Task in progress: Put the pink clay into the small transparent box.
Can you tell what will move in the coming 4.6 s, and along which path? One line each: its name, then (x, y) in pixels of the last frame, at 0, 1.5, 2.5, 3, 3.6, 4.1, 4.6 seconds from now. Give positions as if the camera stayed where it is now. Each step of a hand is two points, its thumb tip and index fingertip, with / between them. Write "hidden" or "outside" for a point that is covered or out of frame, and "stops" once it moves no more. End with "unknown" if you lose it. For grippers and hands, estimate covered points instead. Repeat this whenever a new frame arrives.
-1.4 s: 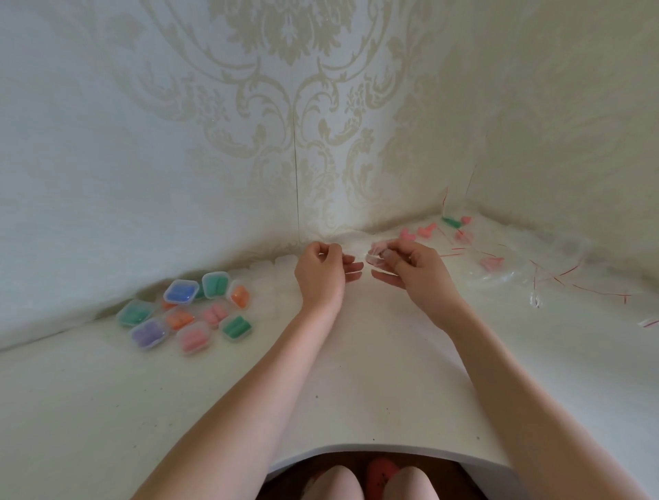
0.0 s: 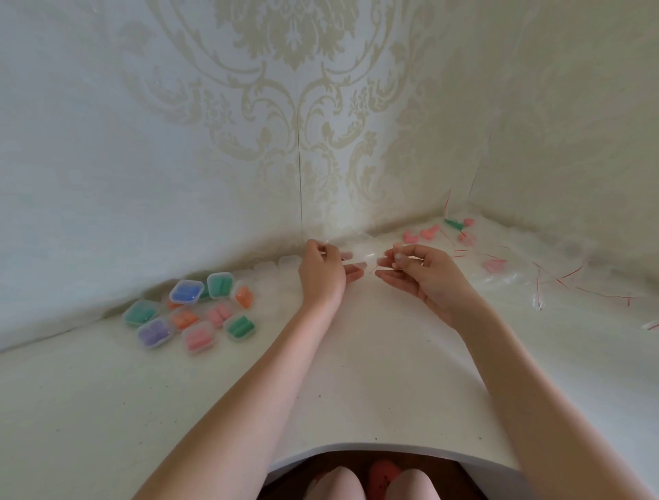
small transparent box: hidden hidden (319, 253) (371, 270) (381, 271) (376, 277) (367, 272)
clear zip bag: (369, 258) (486, 231) hidden hidden hidden hidden hidden
left hand: (327, 249)/(334, 250) (331, 249)/(328, 236) (323, 260)/(320, 238) (379, 284)/(373, 258) (394, 284)/(377, 260) (385, 279)/(371, 266) (372, 263)/(352, 262)
right hand: (397, 255)/(388, 258) (508, 232)/(491, 242) (419, 248)/(410, 242) (373, 257)/(374, 273) (399, 259)/(384, 279) (402, 253)/(386, 264) (387, 257)/(396, 264)

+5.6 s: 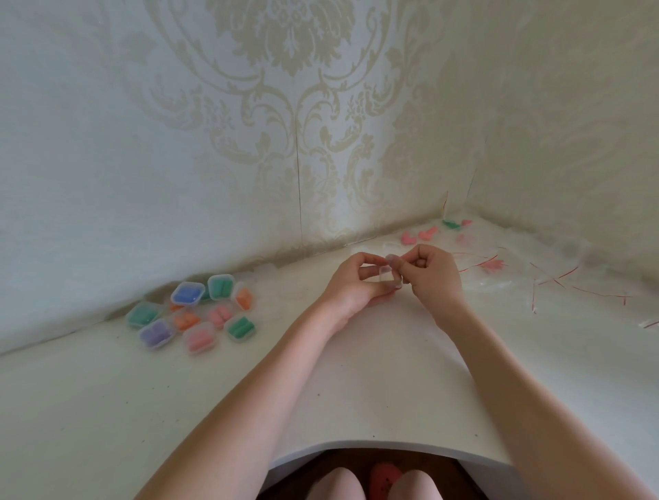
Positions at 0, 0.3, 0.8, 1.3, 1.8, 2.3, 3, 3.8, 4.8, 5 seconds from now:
small transparent box: (388, 275) (390, 276) (386, 272) (387, 271) (394, 270) (380, 270) (249, 229) (245, 280) (232, 300) (232, 300)
pale pink clay: (392, 260) (390, 259) (403, 251) (392, 264) (395, 273) (380, 271) hidden hidden (232, 302) (232, 302)
left hand: (400, 284)/(388, 265) (401, 279)/(389, 267) (384, 270)/(387, 262) (395, 269)/(385, 260) (403, 275)/(381, 258) (391, 273)/(372, 258) (246, 235)/(266, 232) (244, 271)/(270, 273) (396, 276)/(410, 269) (392, 273)/(405, 267)
right hand: (387, 255)/(401, 267) (386, 254)/(396, 267) (399, 254)/(405, 244) (389, 256)/(387, 256) (409, 237)/(391, 242) (385, 261)/(377, 254) (392, 256)/(379, 260) (399, 253)/(382, 264) (493, 276)/(481, 271) (495, 275)/(494, 264)

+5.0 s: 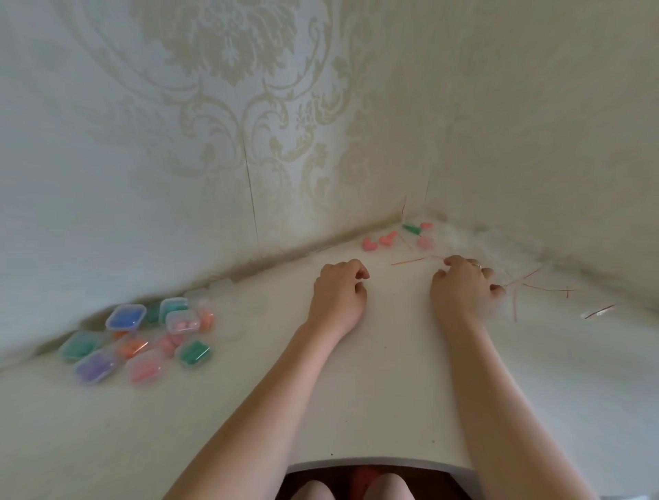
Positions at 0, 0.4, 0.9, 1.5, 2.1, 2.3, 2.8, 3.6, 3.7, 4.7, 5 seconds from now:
clear zip bag: hidden hidden hidden (401, 277) (403, 276) (404, 274) (399, 271) (399, 271) (399, 271) (412, 251) (412, 264)
pink clay: (424, 242) (424, 242) (424, 242) (424, 242) (397, 277) (395, 274) (392, 272) (392, 272) (392, 272) (397, 260) (395, 275)
bag of green clay: (411, 229) (411, 229) (408, 227) hidden hidden hidden hidden hidden hidden (368, 258) (371, 259)
bag of pink clay: (451, 267) (451, 267) (451, 267) (451, 267) (451, 267) (451, 267) (464, 259) hidden hidden hidden hidden
bag of pink clay pieces: (378, 242) (378, 242) (378, 241) (375, 283) hidden hidden hidden hidden hidden (392, 284) (383, 294)
bag of pink clay: (426, 226) (426, 226) (398, 237) (360, 252) stops
left hand: (352, 281)/(365, 274) (352, 282)/(364, 276) (350, 277)/(361, 271) (388, 283)/(384, 250) (373, 284)/(400, 267) (372, 281)/(393, 269) (371, 282)/(387, 273) (385, 273)/(383, 279) (393, 270)/(384, 279) (390, 281)/(366, 261) (343, 272)/(329, 254)
right hand: (451, 277)/(450, 266) (418, 260)/(414, 236) (388, 228)/(425, 208) (406, 232)/(391, 232) (503, 218)/(493, 206) (524, 233)/(519, 214) (465, 253)/(466, 263) (449, 275)/(444, 260) (457, 265)/(456, 253) (425, 254)/(411, 248) (421, 268)/(410, 257)

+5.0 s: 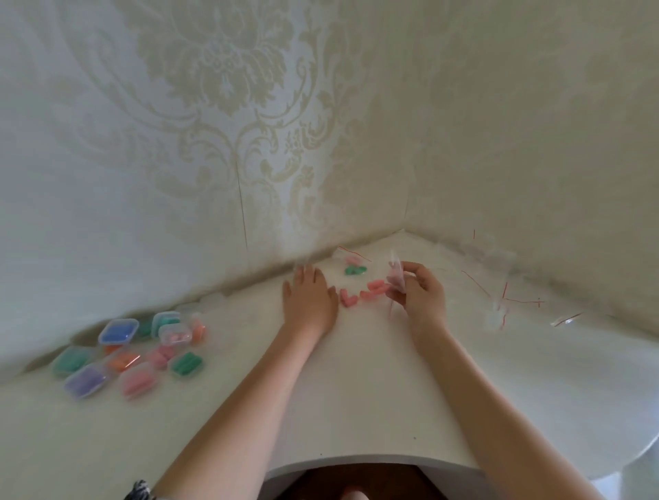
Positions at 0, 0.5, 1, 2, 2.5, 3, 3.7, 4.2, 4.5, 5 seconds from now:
clear zip bag: (392, 274) (318, 270) (300, 276) (308, 284) (314, 281) (326, 281) (326, 279) (332, 284) (339, 287) (341, 289)
pink clay: (377, 286) hidden hidden hidden hidden hidden (312, 258) (314, 271) (327, 280) (330, 286)
left hand: (329, 284)/(315, 268) (323, 269)/(327, 275) (308, 274)/(307, 284) (310, 274)/(309, 292) (312, 276)/(312, 299) (317, 278)/(313, 292) (295, 260)/(299, 267) (312, 278)/(303, 272) (327, 280)/(326, 278) (331, 287)/(327, 294)
right hand: (401, 279)/(391, 269) (326, 273)/(315, 257) (312, 283)/(308, 265) (313, 291)/(318, 292) (323, 284)/(325, 299) (341, 275)/(342, 281) (349, 291)/(317, 251) (337, 291)/(329, 291) (328, 274)/(335, 291) (326, 285)/(330, 285)

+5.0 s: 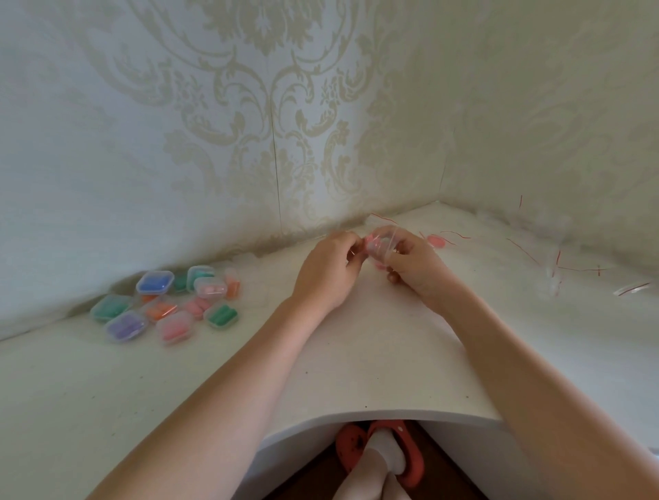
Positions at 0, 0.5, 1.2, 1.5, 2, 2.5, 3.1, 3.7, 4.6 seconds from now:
clear zip bag: (382, 244) (385, 243) (385, 243) (382, 238) (380, 248) (381, 245) (404, 225) (360, 251) (341, 229)
pink clay: (370, 242) (362, 234) (369, 240) (367, 236) (371, 244) (379, 237) (403, 216) (390, 232) (394, 223)
left hand: (368, 247)/(363, 255) (354, 241)/(352, 249) (354, 243)/(360, 246) (360, 237)/(363, 236) (357, 241)/(356, 249) (327, 233)/(333, 239) (322, 238)/(331, 245) (349, 248)/(359, 245) (328, 228)/(332, 233)
right hand: (364, 243)/(367, 244) (376, 249)/(371, 245) (375, 244)/(374, 242) (373, 246)/(366, 240) (365, 245)/(365, 243) (381, 246)/(376, 243) (392, 220)/(394, 218) (387, 238)/(393, 236) (395, 230)/(395, 224)

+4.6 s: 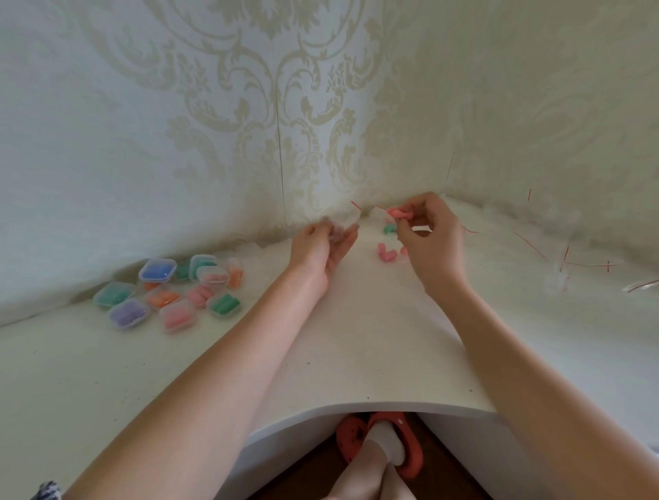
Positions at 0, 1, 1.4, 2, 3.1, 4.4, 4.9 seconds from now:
clear zip bag: (345, 220) (461, 207) hidden hidden hidden hidden hidden
pink clay: (399, 214) hidden hidden hidden hidden (344, 261) (368, 225)
small transparent box: hidden hidden hidden (353, 235) (369, 232) (346, 230) (352, 229)
left hand: (332, 219)/(336, 224) (368, 224)/(362, 256) (323, 246)/(315, 253) (365, 241)/(350, 213) (371, 221)/(370, 247) (347, 219)/(358, 230) (342, 217)/(354, 234)
right hand: (401, 222)/(401, 216) (491, 214)/(489, 217) (472, 232)/(494, 219) (368, 234)/(369, 218) (363, 236)/(366, 218) (356, 242)/(357, 239) (366, 227)/(367, 224)

